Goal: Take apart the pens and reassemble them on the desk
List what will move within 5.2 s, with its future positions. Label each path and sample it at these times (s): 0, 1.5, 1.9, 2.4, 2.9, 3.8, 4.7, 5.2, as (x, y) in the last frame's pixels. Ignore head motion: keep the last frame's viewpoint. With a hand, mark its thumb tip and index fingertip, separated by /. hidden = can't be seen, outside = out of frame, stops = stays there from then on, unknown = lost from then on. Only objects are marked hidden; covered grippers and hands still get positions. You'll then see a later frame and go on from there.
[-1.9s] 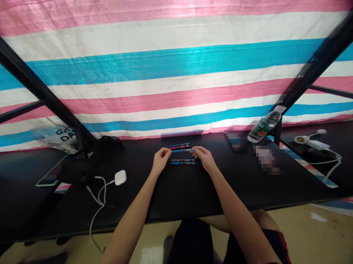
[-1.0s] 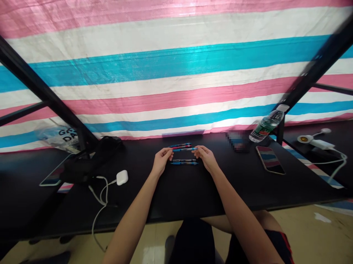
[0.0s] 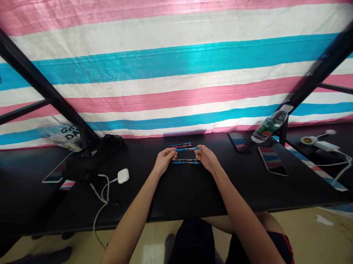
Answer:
left hand: (176, 152)/(176, 150) (170, 155)/(174, 154) (169, 154)/(172, 151) (168, 154)/(171, 151) (170, 155)/(173, 156) (176, 159)/(177, 159) (173, 156)/(173, 154) (172, 156)/(173, 155)
right hand: (202, 147)/(196, 147) (196, 153)/(192, 152) (195, 154)/(192, 149) (194, 155)/(190, 149) (198, 149)/(196, 146) (185, 159)/(187, 160) (188, 156)/(188, 159) (191, 154)/(188, 156)

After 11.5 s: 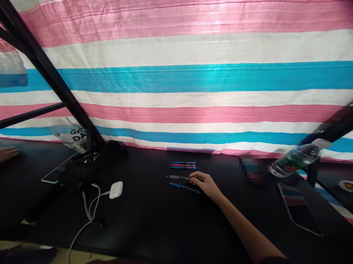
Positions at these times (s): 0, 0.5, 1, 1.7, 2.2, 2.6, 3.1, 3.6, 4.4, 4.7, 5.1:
gray pen (grip section): (174, 177) (177, 172) (177, 174) (174, 172) (171, 170) (169, 170) (166, 164) stops
clear pen barrel: hidden hidden hidden (196, 171) (194, 171) (194, 171) (199, 165) stops
right hand: (191, 178)/(189, 178) (193, 174)/(191, 174) (193, 174)/(190, 174) (201, 170)/(199, 171) (199, 172)/(198, 172) (199, 172)/(198, 172) (201, 168)/(203, 170) (201, 168)/(200, 163) (201, 167)/(198, 163) stops

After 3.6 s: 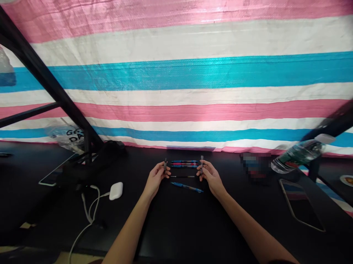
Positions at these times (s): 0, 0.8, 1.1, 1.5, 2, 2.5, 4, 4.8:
thin pen refill: (183, 177) (183, 177) (183, 177) (183, 177) (183, 177) (183, 177) (184, 178) (186, 169)
right hand: (202, 167)/(201, 162) (202, 166)/(199, 162) (202, 166)/(198, 162) (202, 166)/(198, 163) (198, 170)/(196, 165) (199, 170)/(198, 168) (195, 177)/(194, 180) (198, 170)/(197, 173)

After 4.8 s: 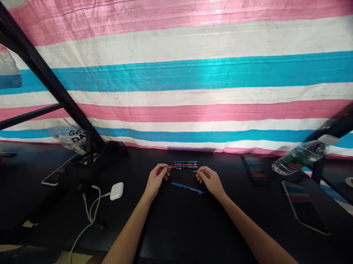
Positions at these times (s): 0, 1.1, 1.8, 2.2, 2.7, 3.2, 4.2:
gray pen (grip section): (170, 167) (170, 167) (171, 166) (172, 167) (175, 171) stops
clear pen barrel: hidden hidden (204, 167) (194, 171) (193, 172) hidden hidden
thin pen refill: (186, 169) (185, 165) (180, 164) (181, 167) hidden hidden hidden
left hand: (168, 168)/(169, 166) (169, 169)/(170, 167) (168, 168)/(169, 166) (169, 168)/(170, 167) (172, 170)/(172, 169) (173, 170)/(173, 171) (172, 169)/(173, 172)
right hand: (198, 171)/(198, 173) (201, 170)/(196, 168) (205, 169)/(206, 171) (198, 172)/(194, 173) (197, 173)/(195, 172) (198, 172)/(194, 169) (199, 171)/(193, 169)

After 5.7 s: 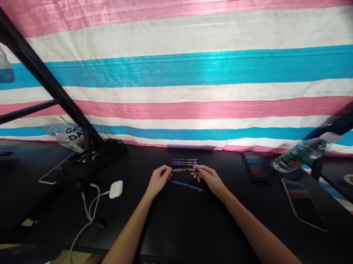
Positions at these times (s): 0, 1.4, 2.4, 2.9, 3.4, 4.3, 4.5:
left hand: (173, 168)/(172, 174) (174, 171)/(174, 168) (173, 170)/(174, 169) (171, 172)/(174, 171) (170, 172)/(173, 172) (180, 182)/(181, 177) (180, 183)/(181, 182)

